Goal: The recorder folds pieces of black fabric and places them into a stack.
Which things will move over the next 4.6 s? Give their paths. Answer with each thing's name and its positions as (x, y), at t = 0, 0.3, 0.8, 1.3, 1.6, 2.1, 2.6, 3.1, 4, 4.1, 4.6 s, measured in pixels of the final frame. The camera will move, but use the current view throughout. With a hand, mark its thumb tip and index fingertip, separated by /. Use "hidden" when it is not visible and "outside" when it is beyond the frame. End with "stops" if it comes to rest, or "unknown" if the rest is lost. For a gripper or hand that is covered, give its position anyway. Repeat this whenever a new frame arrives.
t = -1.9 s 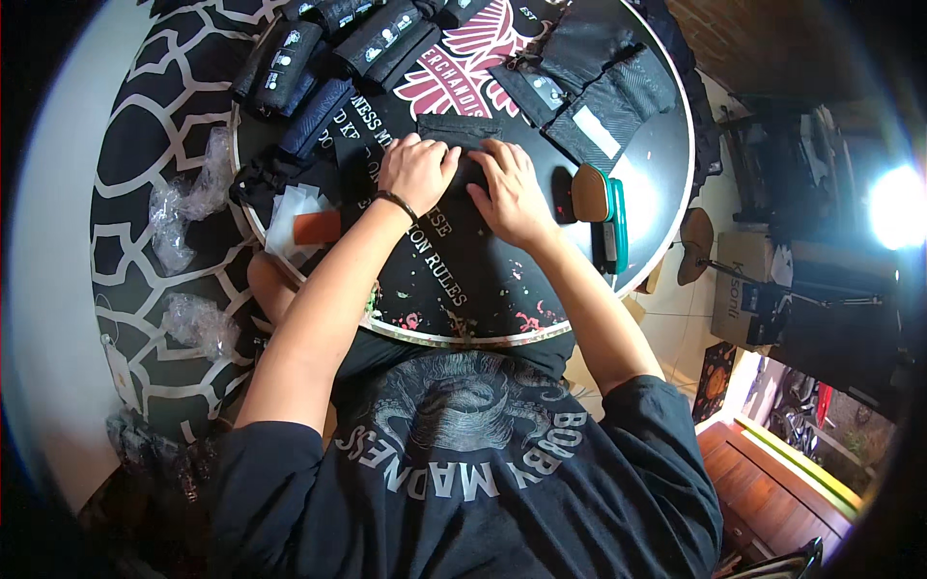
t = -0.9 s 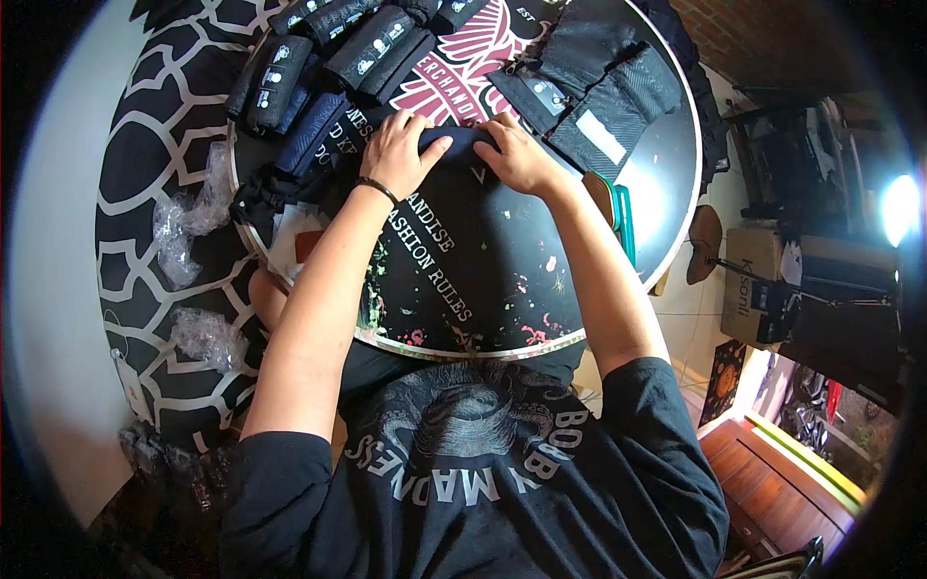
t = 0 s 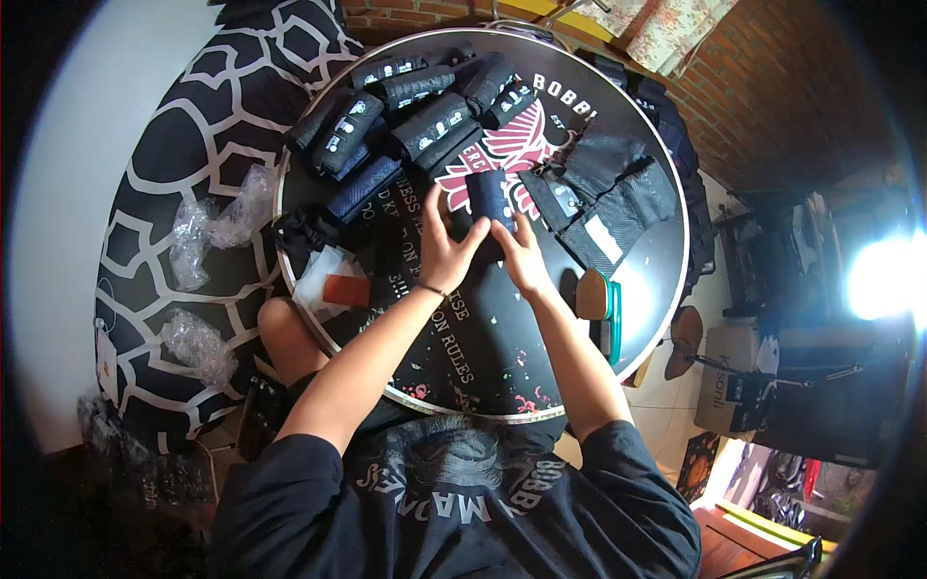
navy patterned fabric roll: (490, 203) (476, 235) (418, 89) (416, 102) stops
black fabric with white logos: (579, 171) (579, 171) (579, 171) (579, 171) (580, 169) (606, 130) (628, 336) (489, 315) stops
translucent film strip: (565, 197) (565, 197) (565, 197) (565, 197) (555, 196) (577, 188) (532, 304) (492, 391) (479, 377) (487, 374) (490, 372)
left hand: (480, 216)/(449, 186) (478, 238)/(473, 218) (420, 99)/(420, 69) (450, 191)/(457, 169) (472, 340)/(481, 316) (476, 341)/(482, 320) (513, 330)/(436, 195) (463, 286)/(466, 265) (461, 339)/(456, 318) (456, 381)/(458, 370) (443, 404)/(450, 392)
right hand: (494, 225)/(505, 214) (482, 284)/(480, 257) (526, 384)/(520, 336) (662, 176)/(672, 168) (609, 143)/(630, 131) (624, 110)/(637, 93) (665, 240)/(695, 173) (516, 238)/(526, 193) (494, 384)/(500, 368) (479, 399)/(481, 386) (466, 394)/(469, 382)

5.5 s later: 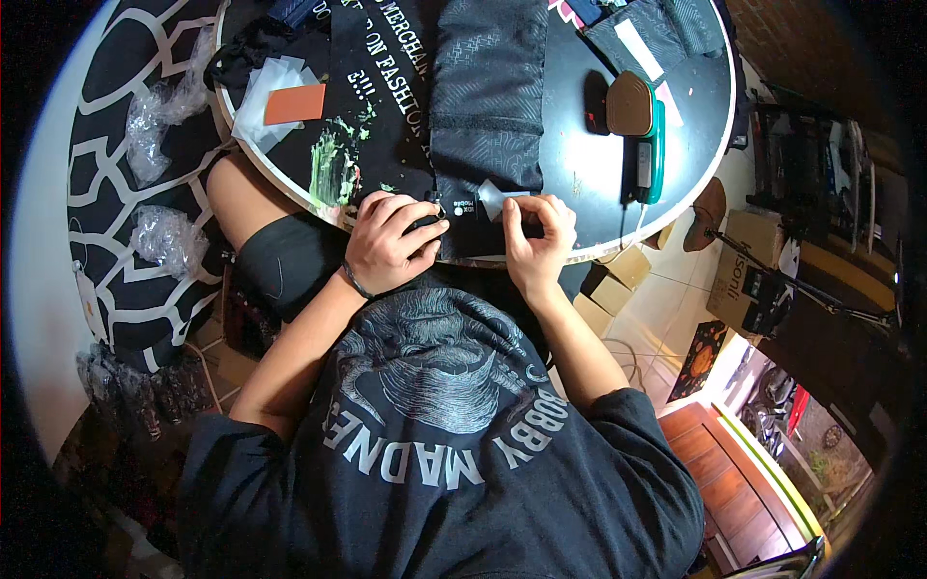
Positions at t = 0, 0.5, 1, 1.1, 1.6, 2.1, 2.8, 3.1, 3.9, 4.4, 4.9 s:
black fabric with white logos: (488, 123) (486, 120) (486, 115) (486, 115) (486, 115) (494, 107) (509, 27) (495, 92) (479, 73) (472, 112) (472, 104)
translucent film strip: (497, 198) (534, 201) (615, 214) (508, 215) (288, 105) (268, 88) hidden hidden hidden hidden hidden
left hand: (431, 239)/(441, 227) (431, 243)/(440, 227) (442, 253)/(442, 234) (431, 243)/(451, 232) (284, 125)/(283, 119) (356, 149)/(357, 130) (399, 20)/(491, 36) (457, 71)/(464, 63) (446, 82)/(439, 60) (435, 220)/(439, 187) (426, 189)/(418, 175)
right hand: (505, 204)/(511, 208) (562, 202)/(561, 209) (588, 231)/(596, 237) (513, 261)/(522, 260) (490, 50)/(496, 17) (509, 28)/outside (558, 124)/(528, 76) (497, 214)/(480, 182) (500, 104)/(541, 53) (485, 240)/(489, 194) (507, 199)/(514, 178)

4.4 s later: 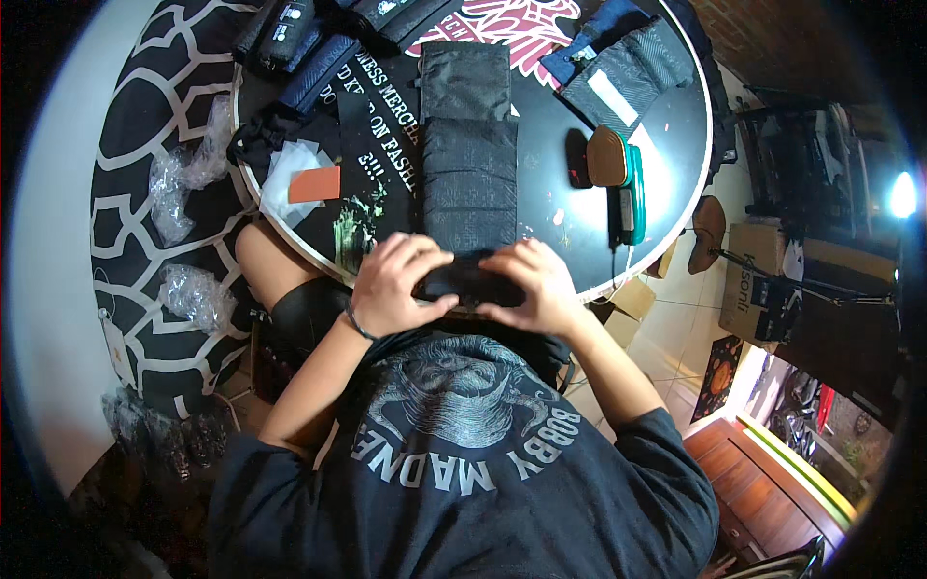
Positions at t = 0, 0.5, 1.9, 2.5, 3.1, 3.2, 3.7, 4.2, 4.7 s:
black fabric with white logos: (469, 181) (469, 173) (465, 162) (466, 165) (465, 146) (466, 144) (464, 135) (452, 154) (453, 145)
left hand: (445, 282)/(446, 254) (436, 254)/(428, 243) (442, 230)/(427, 225) (445, 252)/(439, 230) (453, 218)/(448, 193) (461, 219)/(460, 196) (460, 183)/(459, 173) (455, 214)/(449, 194) (453, 176)/(446, 179)
right hand: (490, 296)/(490, 256) (507, 257)/(510, 239) (490, 236)/(494, 232) (496, 254)/(486, 225) (494, 218)/(494, 198) (493, 218)/(493, 200) (485, 203)/(472, 175) (479, 225)/(473, 197) (479, 217)/(467, 182)

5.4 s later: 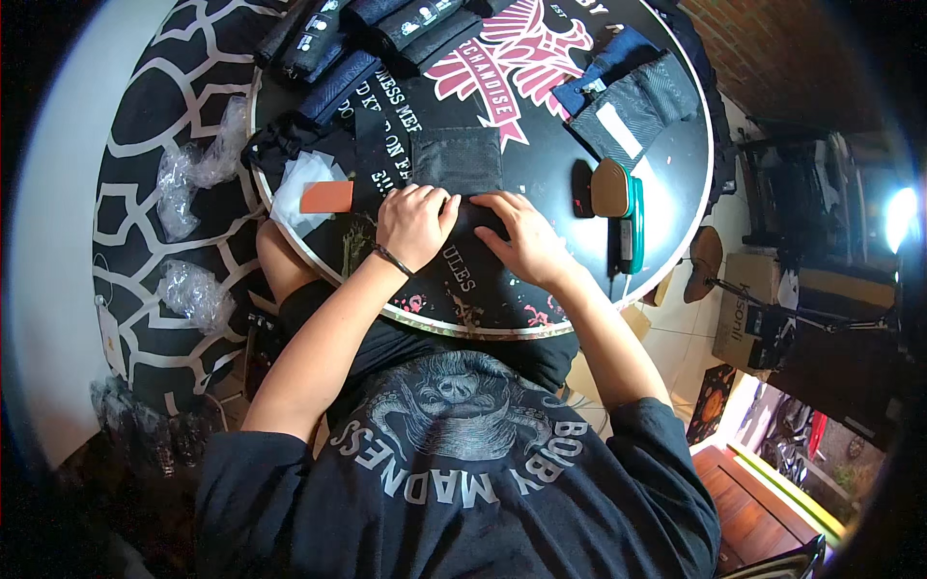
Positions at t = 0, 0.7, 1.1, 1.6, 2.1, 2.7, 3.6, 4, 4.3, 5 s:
black fabric with white logos: (458, 185) (451, 188) (448, 196) (457, 193) (456, 175) (459, 133) (521, 24) (524, 11) stops
left hand: (457, 198)/(443, 203) (447, 216)/(432, 180) (449, 217)/(439, 192) (442, 184)/(433, 186) (432, 143)/(419, 158) (447, 95)/(441, 100) unknown
right hand: (481, 237)/(477, 200) (484, 210)/(470, 176) (463, 224)/(460, 190) (475, 225)/(477, 191) (472, 206)/(471, 167) (463, 188)/(455, 147) (508, 33)/(543, 29) (509, 37)/(542, 16) (669, 64)/(676, 58) (669, 99)/(681, 102)

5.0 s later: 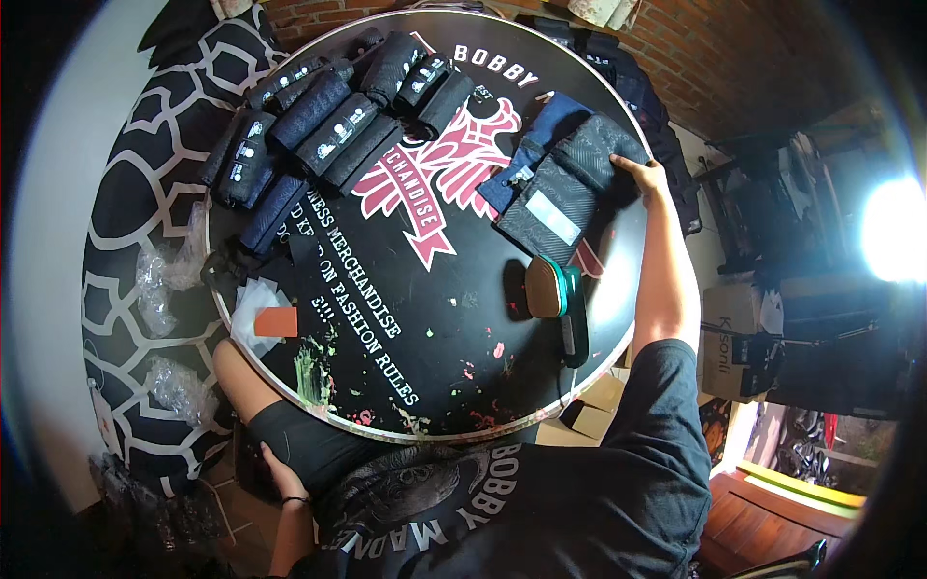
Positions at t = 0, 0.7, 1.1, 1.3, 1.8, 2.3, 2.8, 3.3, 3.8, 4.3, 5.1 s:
black textured fabric with white logos: (571, 190) (489, 468) (388, 332) (389, 316) (402, 306) stops
translucent film strip: (553, 219) (472, 327) (426, 385) (422, 357) (418, 362) (418, 363) (421, 361) (429, 361) (444, 360) (480, 352) (268, 288)
left hand: (258, 443)/(273, 441) (391, 365)/(297, 242) (377, 367)/(395, 347) (373, 354)/(390, 338) (382, 377)/(380, 353) (381, 377)/(377, 352) (380, 375)/(375, 351) (381, 373)/(377, 350) (379, 375)/(376, 349) (379, 374)/(376, 350) (374, 400)/(363, 365)
right hand: (613, 159)/(627, 157) (641, 210)/(693, 156) (414, 247)/(430, 199) (425, 264)/(437, 198) (391, 391)/(399, 376) (394, 387)/(399, 385) (408, 378)/(415, 381) (434, 368)/(440, 374) (456, 365)/(463, 370) (507, 353)/(506, 357) (294, 331)/(278, 301)

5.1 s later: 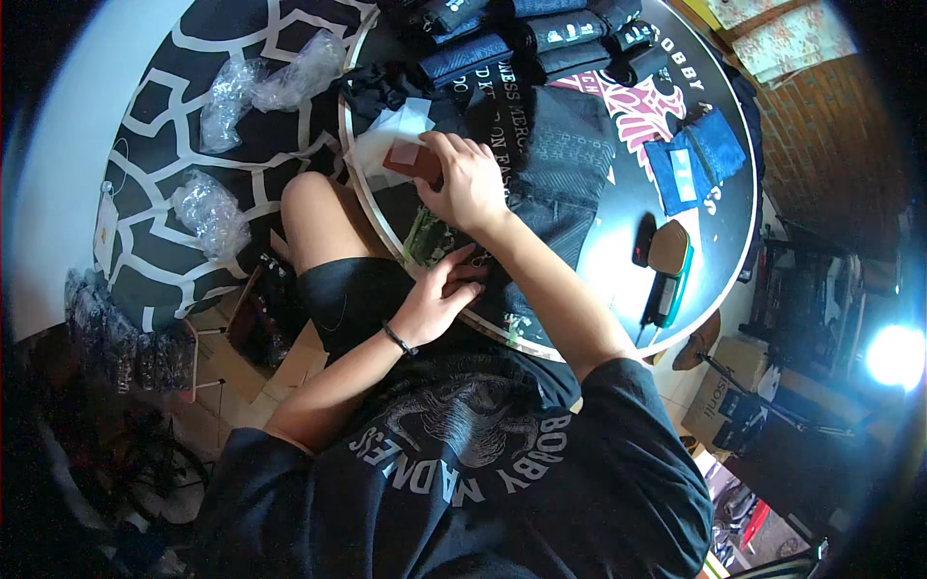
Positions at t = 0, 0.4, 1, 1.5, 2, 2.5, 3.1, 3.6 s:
orange rectangular pad: (413, 161) (425, 164) (468, 270) (436, 279) (487, 279) hidden hidden (468, 287)
left hand: (474, 284)/(472, 246) (453, 261)/(457, 252) (451, 253)/(473, 247) (426, 268)/(439, 259) (489, 247)/(523, 265) (503, 248)/(529, 269) (504, 257)/(521, 264) (491, 254)/(514, 266)
right hand: (421, 181)/(424, 143) (435, 179)/(435, 134) (503, 301)/(523, 259) (516, 297)/(524, 292) (515, 322)/(522, 310) (512, 327)/(522, 314) (505, 331)/(510, 317) (559, 280)/(579, 257)

